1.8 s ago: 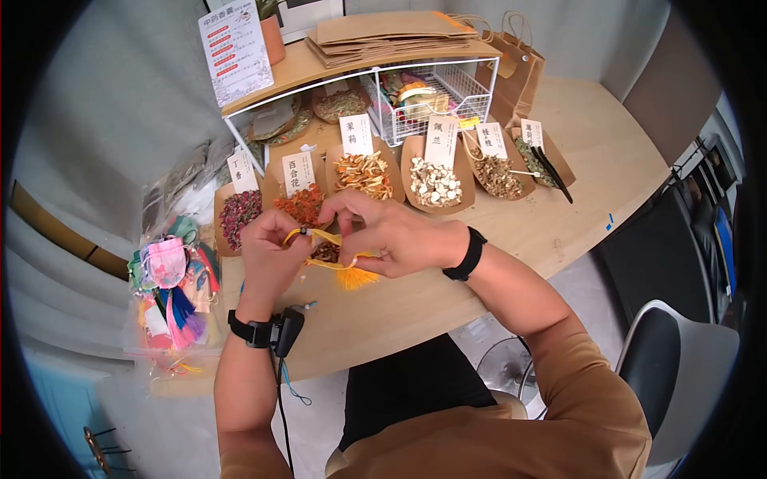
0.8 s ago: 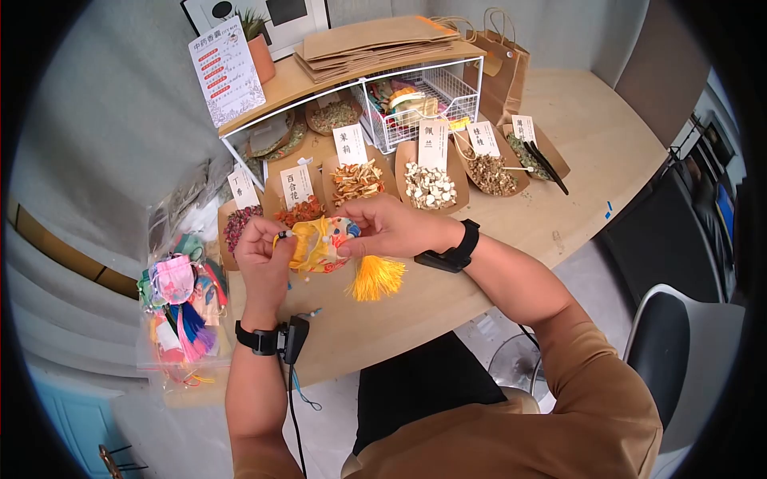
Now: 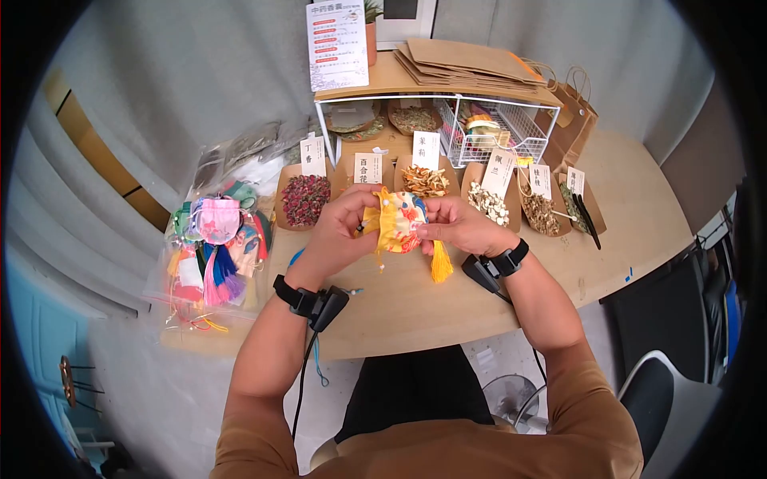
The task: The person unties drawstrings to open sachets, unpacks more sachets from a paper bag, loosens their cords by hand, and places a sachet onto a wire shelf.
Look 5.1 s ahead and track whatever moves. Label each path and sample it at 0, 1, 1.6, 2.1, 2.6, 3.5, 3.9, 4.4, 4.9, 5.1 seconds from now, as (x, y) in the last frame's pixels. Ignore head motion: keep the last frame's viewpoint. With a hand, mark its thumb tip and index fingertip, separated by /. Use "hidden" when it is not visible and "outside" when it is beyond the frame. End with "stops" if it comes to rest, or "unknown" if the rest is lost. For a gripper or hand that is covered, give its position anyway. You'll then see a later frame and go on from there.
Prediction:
yellow floral drawstring sachet with tassel: (399, 222) (398, 221) (395, 224) (399, 209) (496, 148) (588, 225) (570, 206) (567, 194) (561, 196) (561, 198)
left hand: (379, 231)/(384, 209) (392, 232)/(397, 200) (391, 239)/(397, 210) (350, 187)/(357, 183) (328, 180)/(336, 187) (358, 196)/(353, 198) stops
right hand: (416, 231)/(410, 230) (421, 206)/(411, 227) (418, 211)/(413, 232) (423, 203)/(411, 216) (514, 160)/(493, 157) (605, 226)/(597, 235) (587, 197)/(587, 211) (577, 177)/(586, 181) (566, 179)/(577, 179) (566, 178)/(578, 178)

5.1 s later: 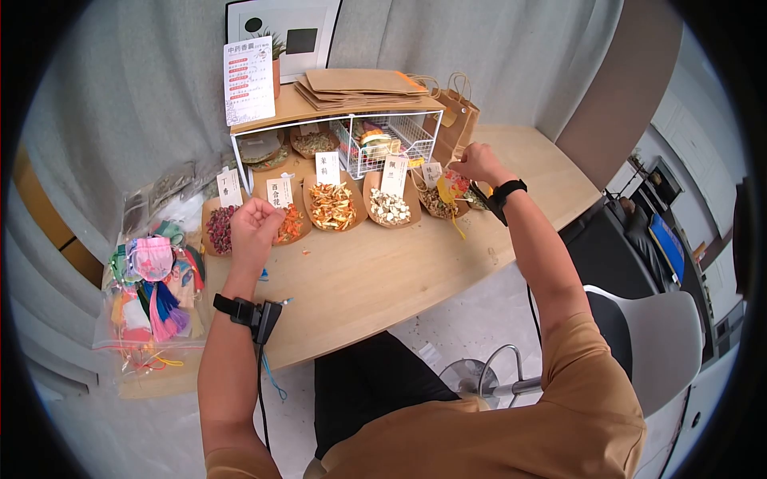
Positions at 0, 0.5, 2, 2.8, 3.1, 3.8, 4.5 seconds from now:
yellow floral drawstring sachet with tassel: (453, 184) (457, 178) (460, 164) (458, 166) (458, 169) (457, 170) (464, 164)
right hand: (454, 166)/(466, 164) (470, 163)/(470, 159) (475, 144)/(474, 141) (475, 144)/(476, 145) (471, 147)/(473, 146) (464, 149)/(473, 152) (474, 142)/(480, 158)

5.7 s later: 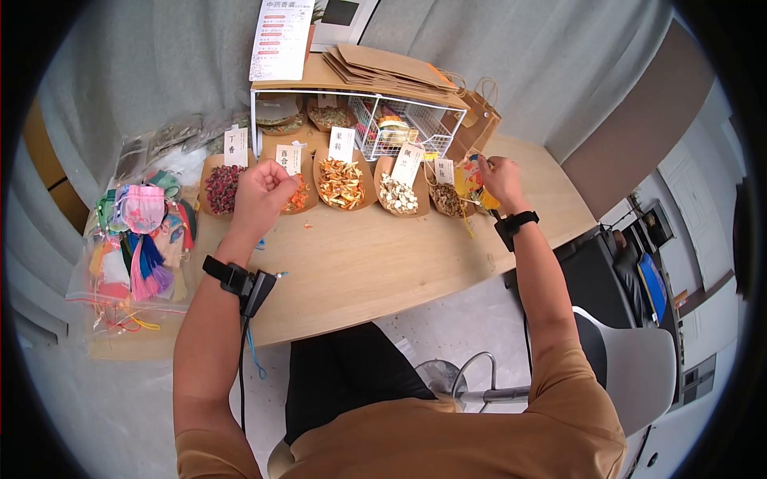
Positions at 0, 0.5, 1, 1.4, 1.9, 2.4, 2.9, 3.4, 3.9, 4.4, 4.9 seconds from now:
yellow floral drawstring sachet with tassel: (470, 175) (474, 169) (471, 177) (476, 179) (479, 178) (478, 180) (488, 179) (499, 193) (512, 218) (510, 226) (502, 175)
right hand: (480, 157)/(489, 169) (486, 152)/(492, 165) (482, 163)/(491, 175) (489, 162)/(496, 173) (491, 164)/(498, 175) (493, 166)/(497, 176) (504, 173)/(503, 184) (513, 197)/(503, 189) (519, 213)/(510, 201) (520, 210)/(510, 200) (520, 159)/(520, 168)

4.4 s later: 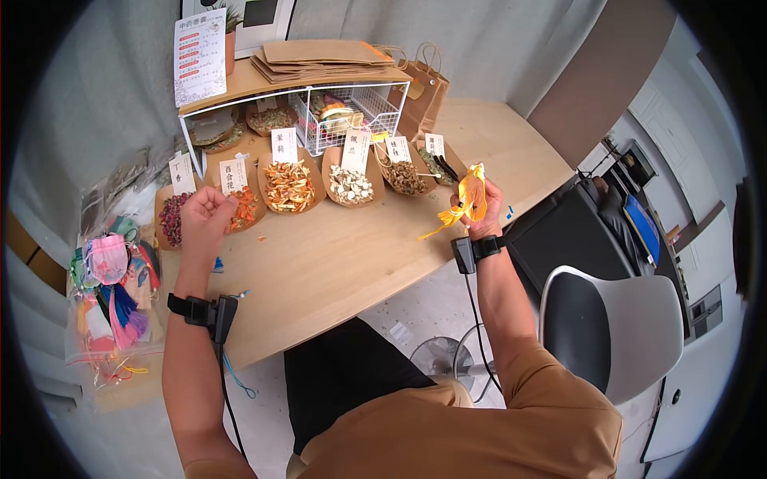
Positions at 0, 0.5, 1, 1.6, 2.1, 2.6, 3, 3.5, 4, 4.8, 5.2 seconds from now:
yellow floral drawstring sachet with tassel: (473, 195) (456, 143) (427, 154) (426, 157) (457, 151) (410, 172) (275, 194) (255, 209) stops
left hand: (233, 199)/(226, 206) (234, 199)/(226, 207) (234, 197)/(226, 207) (237, 200)/(229, 209) (233, 199)/(225, 208) (241, 206)/(233, 210) (246, 216)/(245, 208) (260, 222)/(244, 223) (251, 226)/(239, 221) (247, 217)/(234, 207) (242, 217)/(230, 201)
right hand: (481, 176)/(469, 167) (472, 122)/(474, 131) (434, 132)/(439, 137) (437, 136)/(441, 141) (474, 144)/(467, 149) (426, 152)/(402, 143) (291, 154)/(266, 160) (262, 233)/(288, 226) (268, 228)/(291, 234) (268, 234)/(292, 240) (268, 236)/(298, 235)

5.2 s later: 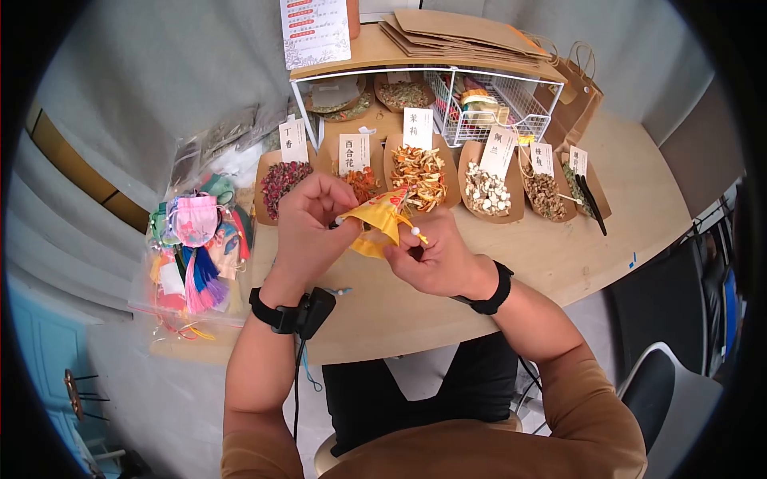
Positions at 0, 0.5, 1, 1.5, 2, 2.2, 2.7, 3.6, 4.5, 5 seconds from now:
yellow floral drawstring sachet with tassel: (380, 218) (389, 214) (395, 207) (396, 211) (383, 204) (382, 205) (385, 203) (392, 209) (391, 202) (390, 202)
left hand: (359, 218)/(347, 199) (369, 229)/(355, 213) (367, 212)/(345, 204) (373, 227)/(365, 211) (360, 212)/(347, 200) (356, 213)/(347, 200) (362, 213)/(351, 197) (359, 215)/(345, 221) (370, 229)/(364, 173) (368, 231)/(373, 206)
right hand: (387, 249)/(423, 257) (396, 231)/(399, 243) (402, 226)/(406, 233) (400, 229)/(407, 238) (399, 234)/(417, 242) (400, 232)/(416, 239) (398, 230)/(419, 241) (415, 201)/(403, 180) (408, 194)/(397, 182) (403, 201)/(390, 191)

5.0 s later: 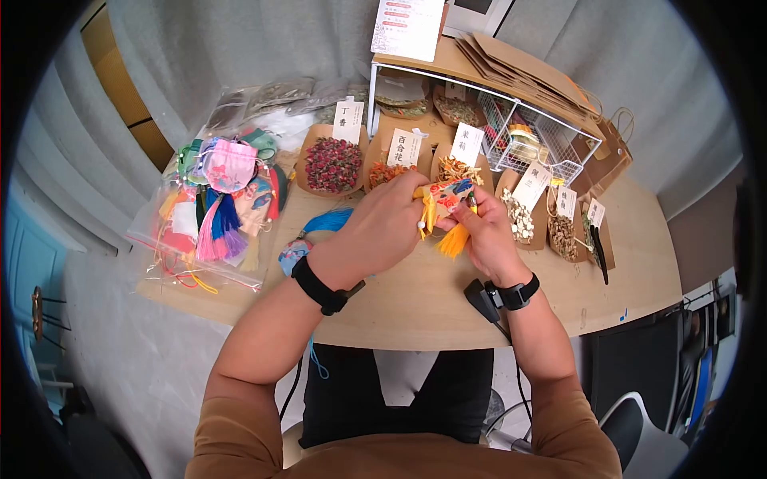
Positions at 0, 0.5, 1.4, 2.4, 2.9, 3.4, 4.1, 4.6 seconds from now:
yellow floral drawstring sachet with tassel: (443, 200) (444, 200) (464, 189) (627, 216) (656, 208) (635, 231) (618, 225) (628, 252)
left hand: (417, 221)/(427, 199) (416, 218)/(416, 209) (403, 159)/(411, 164) (396, 158)/(400, 161) (392, 157)/(395, 159) (390, 158)/(389, 155) (397, 118)/(390, 116) (395, 298)/(387, 295)
right hand: (455, 203)/(445, 190) (458, 199)/(449, 191) (487, 189)/(478, 171) (648, 228)/(650, 213) (673, 227)/(676, 216) (646, 244)/(641, 239) (625, 224)/(618, 214) (647, 241)/(637, 224)

